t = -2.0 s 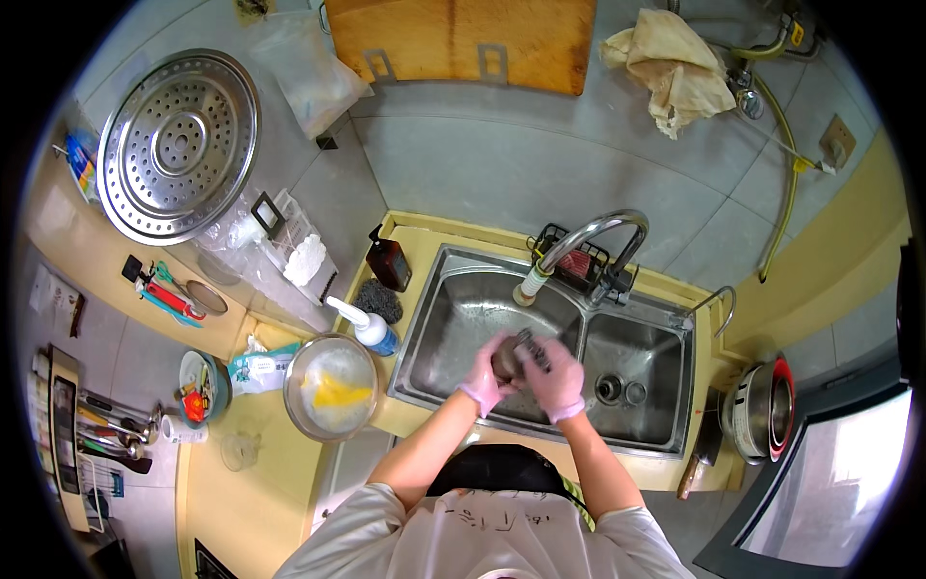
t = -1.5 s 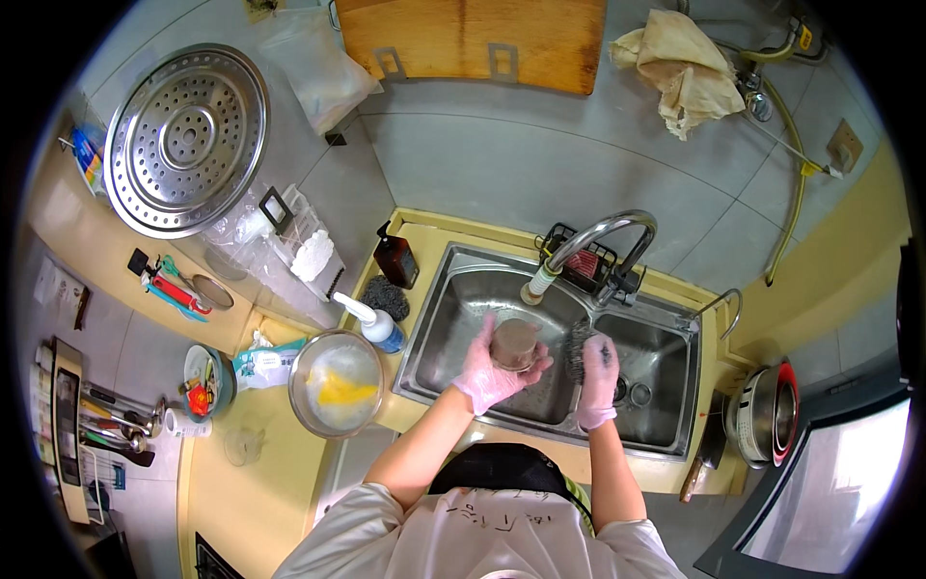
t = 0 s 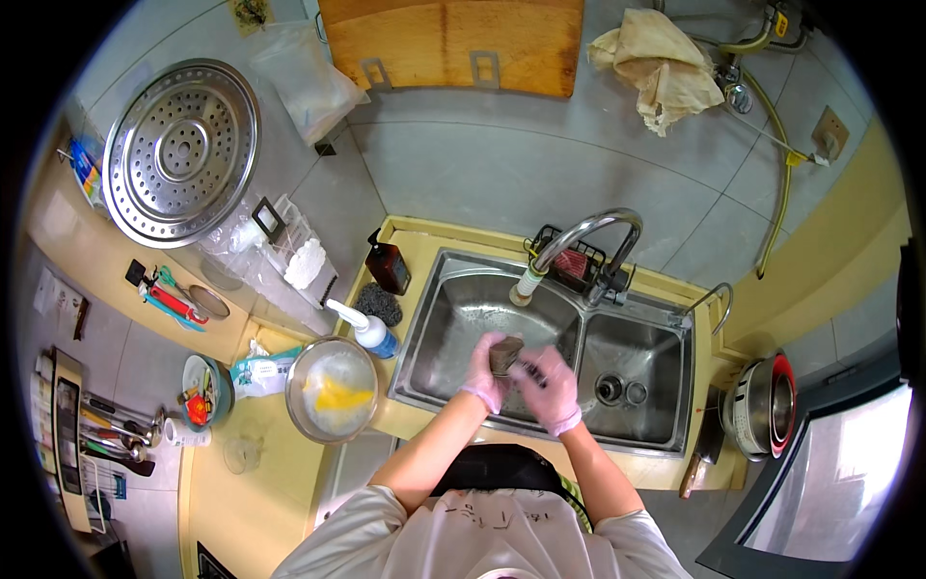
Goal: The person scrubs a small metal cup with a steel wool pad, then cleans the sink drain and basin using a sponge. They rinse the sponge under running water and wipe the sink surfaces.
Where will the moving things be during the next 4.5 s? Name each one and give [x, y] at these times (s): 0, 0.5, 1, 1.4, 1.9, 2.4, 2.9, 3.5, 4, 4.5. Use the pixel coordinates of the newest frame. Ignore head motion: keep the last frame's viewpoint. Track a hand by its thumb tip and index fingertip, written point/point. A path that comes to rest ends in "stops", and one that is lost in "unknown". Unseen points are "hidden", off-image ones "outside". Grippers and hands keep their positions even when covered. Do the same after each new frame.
steel wool pad: [531, 372] [552, 352] [542, 355] [546, 346] [538, 347] [513, 352] [500, 363] [537, 347] [536, 360] [534, 358]
left hand: [497, 332]/[513, 334] [530, 363]/[527, 336] [526, 376]/[521, 334] [520, 378]/[519, 334] [517, 369]/[516, 327] [502, 367]/[503, 325] [510, 372]/[515, 333] [512, 373]/[515, 329] [510, 361]/[512, 322] [507, 379]/[516, 360]
right hand: [518, 368]/[526, 355] [546, 348]/[547, 332] [523, 353]/[530, 345] [531, 338]/[538, 331] [520, 341]/[530, 332] [497, 342]/[509, 335] [488, 351]/[502, 344] [528, 337]/[538, 335] [545, 344]/[545, 337] [529, 348]/[534, 346]

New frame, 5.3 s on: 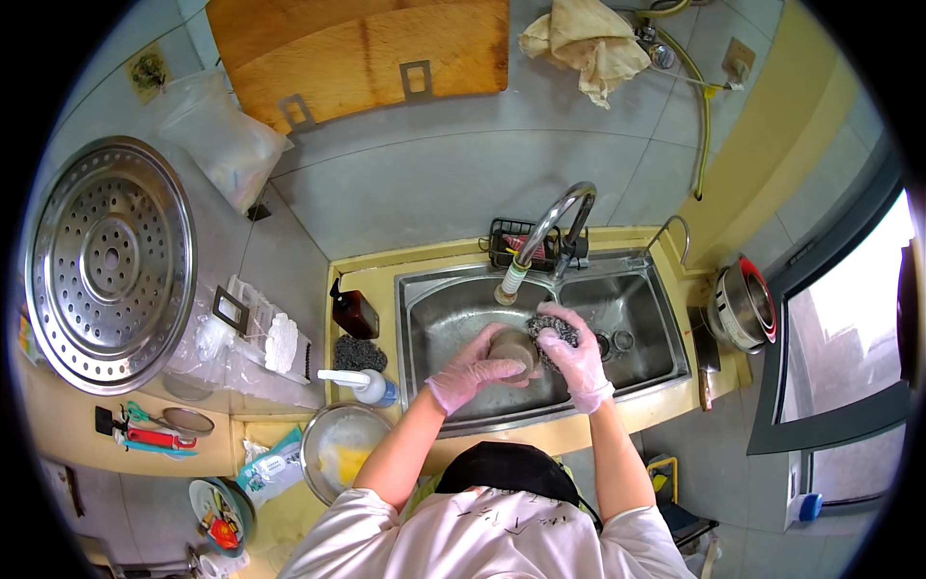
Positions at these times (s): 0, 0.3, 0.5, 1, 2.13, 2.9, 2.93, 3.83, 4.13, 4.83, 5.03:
steel wool pad: [553, 334] [558, 344] [548, 359] [556, 353] [549, 361] [554, 361] [554, 365] [535, 374] stops
left hand: [517, 365]/[519, 332] [515, 358]/[520, 334] [511, 342]/[516, 326] [523, 356]/[525, 341] [508, 336]/[508, 320] [522, 370]/[520, 344] [523, 373]/[521, 346] [507, 350]/[507, 334] [521, 356]/[517, 350] [513, 345]/[514, 349] [523, 352]/[520, 357]
right hand: [543, 336]/[543, 314] [537, 328]/[542, 323] [543, 339]/[549, 332] [540, 340]/[548, 330] [581, 344]/[552, 327] [542, 348]/[539, 338] [543, 350]/[540, 340] [536, 358]/[533, 351] [532, 344]/[527, 341] [532, 354]/[529, 350] [531, 346]/[524, 348]

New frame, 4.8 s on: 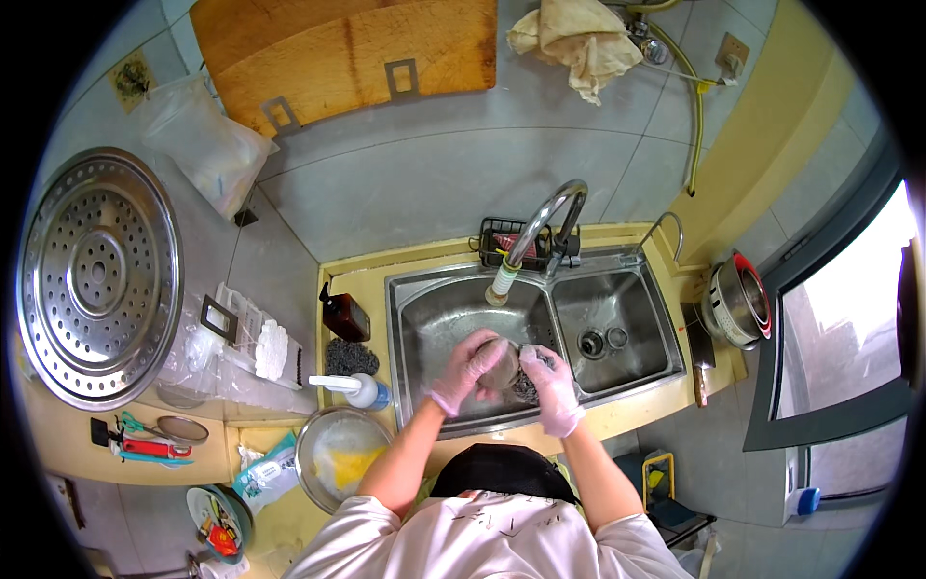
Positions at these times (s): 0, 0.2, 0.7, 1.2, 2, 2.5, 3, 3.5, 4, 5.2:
small metal cup: [499, 365] [500, 373] [503, 354] [513, 385] [507, 360] [500, 357] [503, 368] [500, 366] [504, 377] [506, 363]
steel wool pad: [531, 375] [532, 370] [520, 381] [539, 376] [537, 372] [546, 361] [538, 359] [531, 363] [533, 373] [533, 381]
left hand: [503, 347]/[505, 351] [514, 353]/[511, 359] [497, 332]/[503, 340] [530, 400]/[515, 366] [515, 348]/[513, 350] [484, 338]/[501, 343] [514, 348]/[510, 348] [505, 342]/[506, 349] [509, 350]/[509, 360] [529, 375]/[508, 331]
right hand: [524, 355]/[520, 351] [522, 347]/[515, 349] [532, 350]/[524, 348] [524, 362]/[525, 355] [531, 351]/[532, 346] [565, 337]/[544, 329] [527, 350]/[532, 338] [524, 352]/[525, 344] [525, 361]/[526, 354] [536, 357]/[528, 350]

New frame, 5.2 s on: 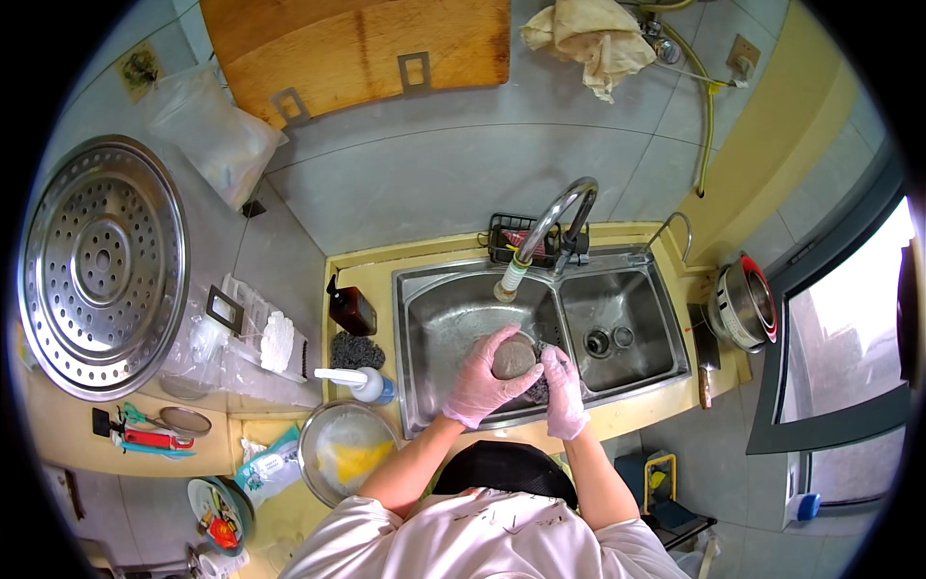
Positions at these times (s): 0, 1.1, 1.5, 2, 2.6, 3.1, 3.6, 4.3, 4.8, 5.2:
steel wool pad: [540, 379] [535, 381] [534, 383] [543, 375] [534, 384] [541, 374] [542, 371] [541, 373] [546, 366] [553, 359]
left hand: [536, 374]/[516, 329] [517, 359]/[501, 328] [525, 376]/[508, 336] [526, 384]/[512, 343] [527, 378]/[513, 338] [515, 361]/[498, 337] [508, 351]/[508, 338] [496, 335]/[505, 331] [524, 359]/[504, 335] [530, 373]/[524, 343]

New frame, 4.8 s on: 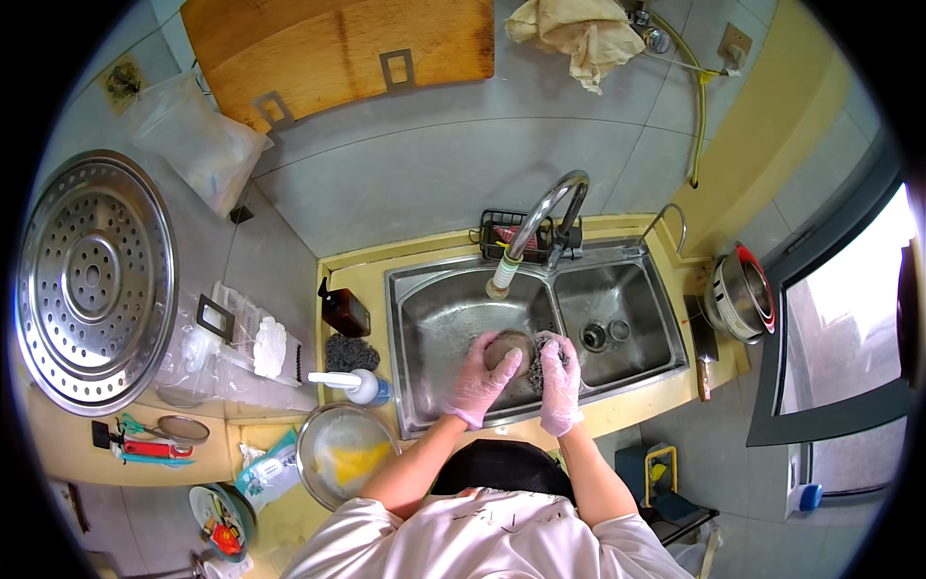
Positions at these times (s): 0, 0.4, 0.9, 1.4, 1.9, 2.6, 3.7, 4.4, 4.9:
small metal cup: [508, 353] [512, 363] [522, 375] [508, 350] [507, 358] [507, 357] [506, 345] [508, 353] [505, 355]
steel wool pad: [541, 363] [548, 356] [531, 357] [542, 349] [520, 345] [516, 347] [547, 341] [528, 334] [518, 338]
left hand: [519, 357]/[498, 333] [524, 371]/[518, 340] [535, 393]/[526, 360] [526, 366]/[514, 336] [524, 369]/[509, 335] [524, 367]/[509, 340] [511, 348]/[508, 322] [527, 366]/[520, 355] [521, 371]/[510, 367]
right hand: [544, 348]/[542, 338] [536, 357]/[538, 341] [529, 356]/[528, 342] [533, 347]/[534, 335] [519, 344]/[523, 328] [518, 343]/[518, 329] [537, 340]/[541, 319] [522, 339]/[524, 319] [510, 342]/[512, 326]

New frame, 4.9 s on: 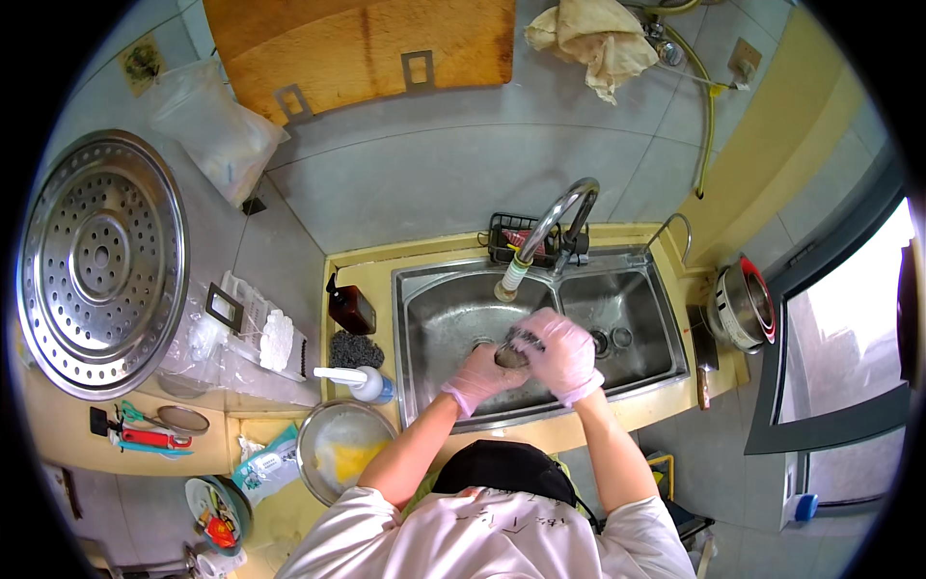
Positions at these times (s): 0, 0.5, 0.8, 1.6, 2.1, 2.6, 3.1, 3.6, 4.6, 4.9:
small metal cup: [511, 358] [512, 358] [511, 358] [518, 344] [523, 361] [521, 360] [522, 346] [531, 338] [523, 359] [522, 348]
steel wool pad: [525, 340] [522, 347] [518, 351] [557, 350] [542, 349] [534, 347] [563, 347] [564, 350] [543, 343] [555, 327]
left hand: [526, 374]/[516, 369] [531, 377]/[523, 365] [527, 378]/[520, 368] [531, 354]/[521, 318] [537, 373]/[522, 349] [539, 370]/[525, 345] [536, 349]/[521, 325] [508, 326]/[533, 319] [535, 377]/[527, 358] [523, 352]/[524, 318]
right hand: [518, 344]/[520, 329] [520, 349]/[519, 338] [521, 351]/[518, 337] [548, 346]/[548, 327] [538, 351]/[535, 335] [529, 348]/[528, 335] [551, 359]/[560, 320] [537, 349]/[552, 323] [530, 349]/[524, 333] [549, 329]/[552, 313]

